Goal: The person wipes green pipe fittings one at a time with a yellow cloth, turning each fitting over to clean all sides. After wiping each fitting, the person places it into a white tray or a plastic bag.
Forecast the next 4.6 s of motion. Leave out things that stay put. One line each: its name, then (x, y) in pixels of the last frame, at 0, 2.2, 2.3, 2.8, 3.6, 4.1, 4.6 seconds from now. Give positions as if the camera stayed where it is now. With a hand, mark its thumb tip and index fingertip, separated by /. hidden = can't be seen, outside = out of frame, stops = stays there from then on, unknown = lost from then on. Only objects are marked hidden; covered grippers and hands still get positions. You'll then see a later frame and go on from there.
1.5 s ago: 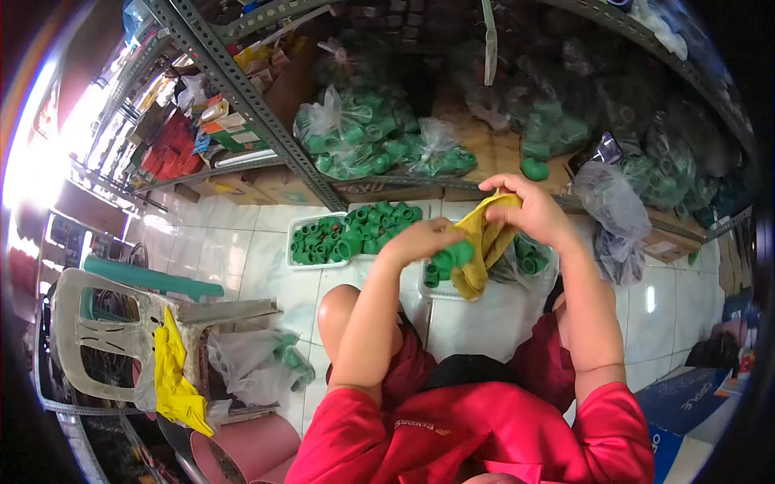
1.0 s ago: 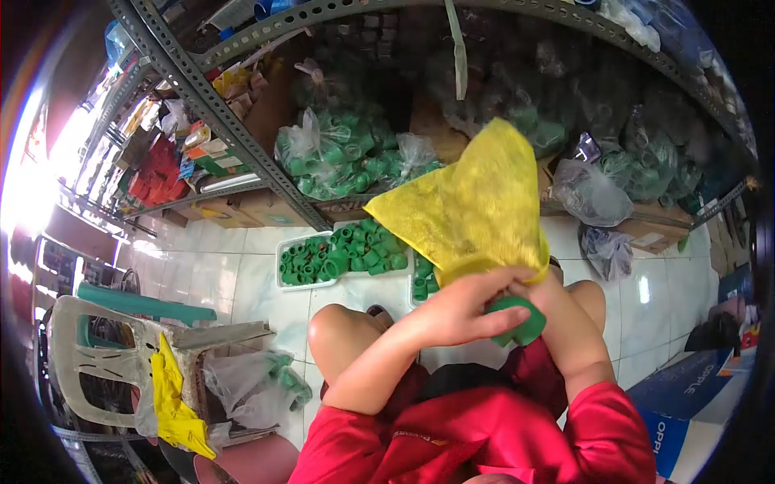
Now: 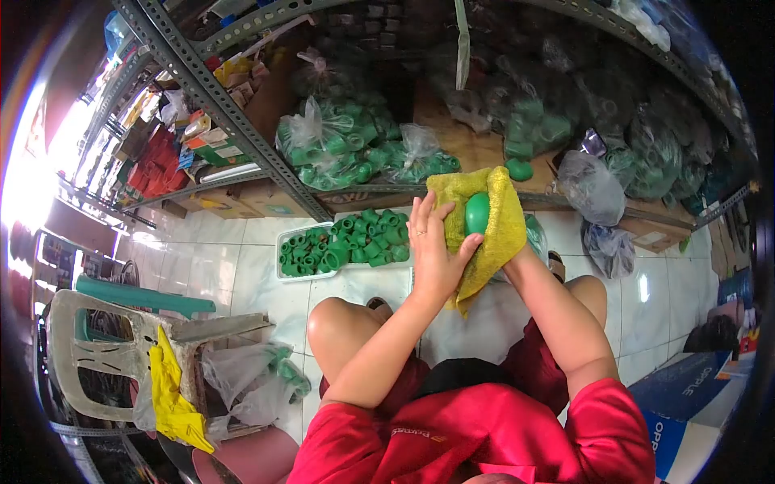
yellow cloth: (487, 236) (450, 223) (410, 214) (346, 201) (363, 260) (402, 244) (397, 252)
green pipe elbow fitting: (518, 169) (518, 169) (518, 169) (518, 169) (504, 174) (439, 214) (413, 206)
left hand: (472, 237)/(443, 195) (403, 213)/(419, 201) (357, 202)/(378, 184) (395, 222)/(399, 195) (394, 252)/(396, 248) (442, 239)/(446, 232) (433, 199)/(436, 179)
right hand: (489, 187)/(465, 187) (486, 213)/(469, 202) (459, 240)/(449, 227) (531, 181)/(533, 163) (510, 187)/(512, 164) (439, 226)/(450, 202) (486, 205)/(484, 197)

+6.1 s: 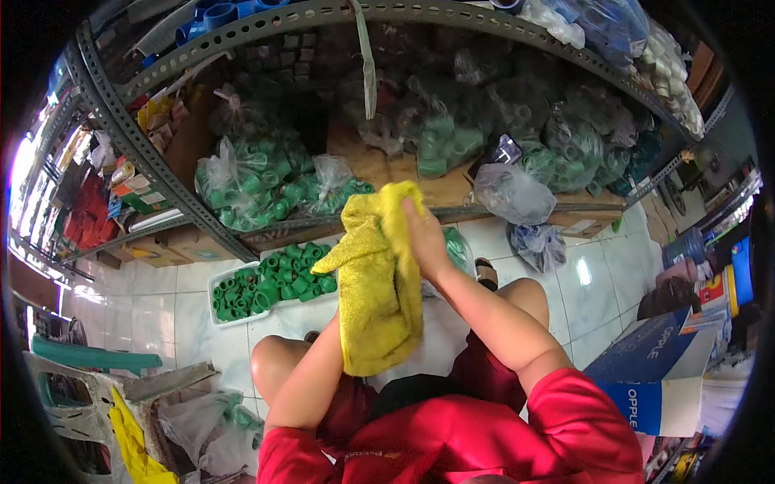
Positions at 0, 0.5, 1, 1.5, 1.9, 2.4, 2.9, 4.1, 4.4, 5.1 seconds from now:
yellow cloth: (378, 272) (369, 260) (363, 265) (386, 282) (364, 259) (387, 274) (388, 268) (347, 275) (333, 266) (341, 271)
green pipe elbow fitting: hidden hidden (376, 216) (394, 235) (373, 214) (392, 230) (392, 226) (406, 247) (394, 229) (384, 230)
left hand: (372, 251)/(392, 243) (358, 252)/(376, 242) (366, 251)/(377, 237) (366, 253)/(387, 242) (362, 237)/(380, 226) (358, 241)/(383, 231) (366, 229)/(386, 221) (374, 263)/(369, 250) (334, 242)/(344, 235) (385, 253)/(384, 235)
right hand: (396, 213)/(396, 204) (377, 230)/(391, 207) (377, 238)/(380, 221) (414, 199)/(388, 213) (370, 246)/(373, 221) (417, 193)/(398, 211) (406, 199)/(395, 208) (388, 247)/(416, 246) (385, 249)/(386, 214) (390, 258)/(377, 215)

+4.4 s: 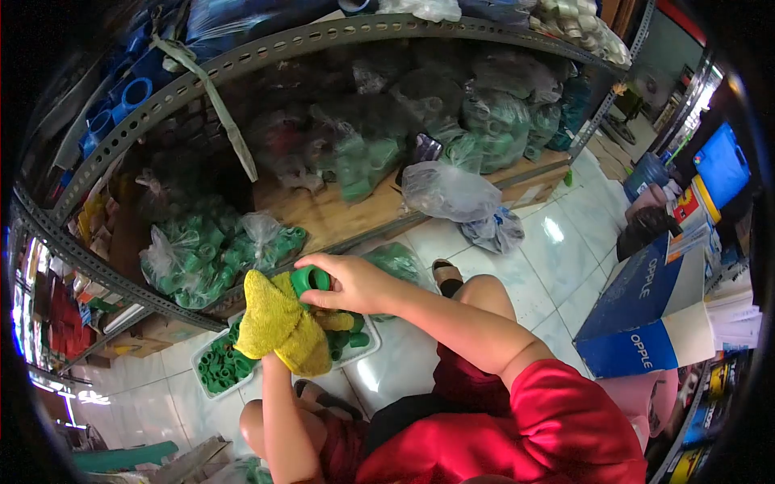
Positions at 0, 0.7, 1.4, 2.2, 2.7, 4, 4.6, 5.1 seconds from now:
yellow cloth: (281, 323) (278, 334) (301, 325) (284, 313) (300, 322) (311, 320) (313, 321) (310, 329)
green pipe elbow fitting: (310, 282) (295, 294) (329, 293) (317, 273) (313, 299) (325, 295) (331, 304) (317, 301)
left hand: (274, 301)/(281, 290) (311, 306)/(307, 287) (318, 306)/(312, 305) (312, 297)/(299, 287) (319, 306)/(310, 289) (306, 294)/(309, 284) (325, 308)/(321, 298) (318, 303)/(323, 293)
right hand: (308, 303)/(302, 267) (317, 310)/(292, 271) (322, 291)/(320, 281) (312, 264)/(318, 260) (301, 311)/(298, 286) (318, 309)/(314, 275) (315, 300)/(330, 289) (323, 323)/(297, 296)

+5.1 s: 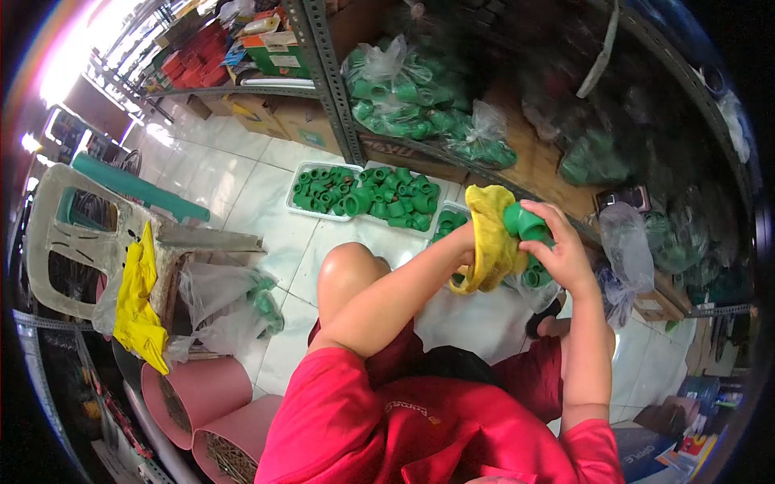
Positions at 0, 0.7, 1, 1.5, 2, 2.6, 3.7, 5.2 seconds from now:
yellow cloth: (489, 237) (481, 228) (489, 235) (495, 232) (486, 203) (489, 217) (448, 180) (413, 170)
green pipe elbow fitting: (527, 225) (520, 219) (529, 220) (529, 210) (531, 195) (528, 206) (510, 192) hidden
left hand: (520, 227)/(527, 223) (513, 225)/(520, 220) (511, 229)/(511, 209) (516, 207)/(526, 204) (519, 224)/(522, 203) (512, 205)/(513, 194) (458, 159)/(457, 146) (476, 186)/(482, 161)
right hand: (522, 246)/(528, 208) (531, 236)/(532, 195) (543, 224)/(535, 210) (533, 227)/(544, 188) (525, 218)/(541, 181) (528, 227)/(535, 188) (503, 207)/(520, 178) (530, 286)/(531, 267)

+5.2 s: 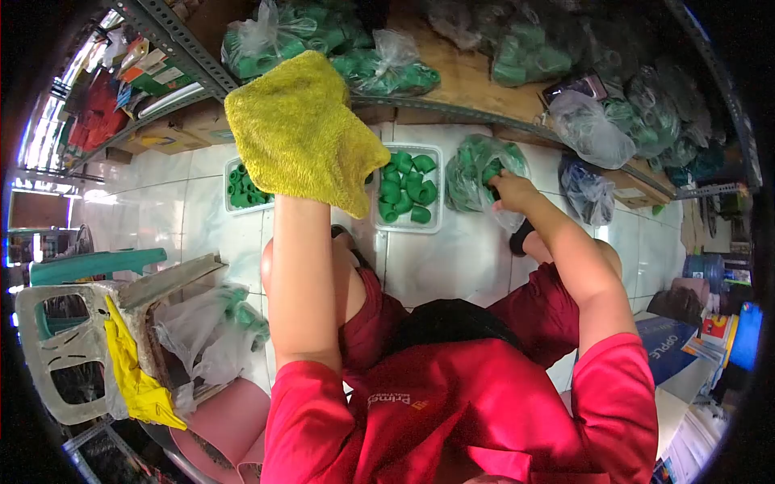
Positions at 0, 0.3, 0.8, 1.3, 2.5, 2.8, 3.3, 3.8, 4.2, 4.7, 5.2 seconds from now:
yellow cloth: (300, 133) (289, 135) (387, 139) (427, 157) (450, 121) (437, 138) (434, 148) (442, 138) (436, 149) (442, 138) (461, 122)
green pipe elbow fitting: (492, 177) (495, 185) (458, 113) (466, 131) (457, 93) (467, 111) (482, 135) (458, 116) (464, 118) (472, 120) (468, 88)
left hand: (381, 121)/(381, 90) (373, 133)/(372, 105) (415, 135)/(414, 112) (464, 138)/(460, 120) (444, 132)/(433, 118) (465, 150)/(459, 132) (471, 158)/(465, 128) (453, 136)/(452, 122) (475, 168)/(468, 142) (471, 166)/(457, 139) (484, 164)/(481, 106)
right hand: (497, 207)/(493, 186) (504, 193)/(503, 175) (478, 129)/(478, 123) (495, 119)/(470, 128) (491, 114)/(495, 89) (486, 111)/(483, 96) (497, 111)/(478, 110) (488, 132)/(482, 111) (495, 106)/(480, 117) (488, 138)/(482, 108) (538, 97)/(512, 76)

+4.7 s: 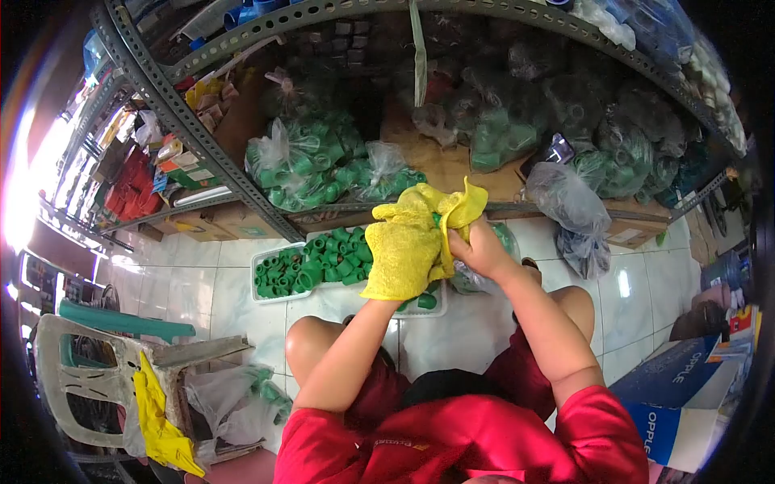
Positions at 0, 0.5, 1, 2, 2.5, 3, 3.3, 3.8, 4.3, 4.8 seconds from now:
yellow cloth: (415, 238) (424, 226) (443, 242) (415, 248) (417, 247) (430, 245) (460, 249) (445, 240) (430, 253) (412, 306)
green pipe elbow fitting: (437, 220) (425, 197) (448, 217) (417, 207) (433, 216) (457, 201) (451, 202) (375, 198) (386, 214) (407, 216)
left hand: (443, 257)/(430, 237) (446, 255)/(436, 210) (442, 254)/(444, 239) (427, 233)/(418, 207) (430, 236)/(420, 218) (416, 245)/(410, 222) (400, 263)/(402, 233) (347, 197)/(375, 190) (369, 199)/(385, 192) (405, 216)/(403, 195)
right hand: (447, 234)/(442, 209) (483, 190)/(461, 177) (467, 203)/(457, 194) (433, 221)/(428, 213) (447, 226)/(436, 214) (482, 190)/(458, 188) (470, 193)/(451, 195) (476, 200)/(452, 198) (415, 269)/(411, 239) (427, 237)/(407, 231)

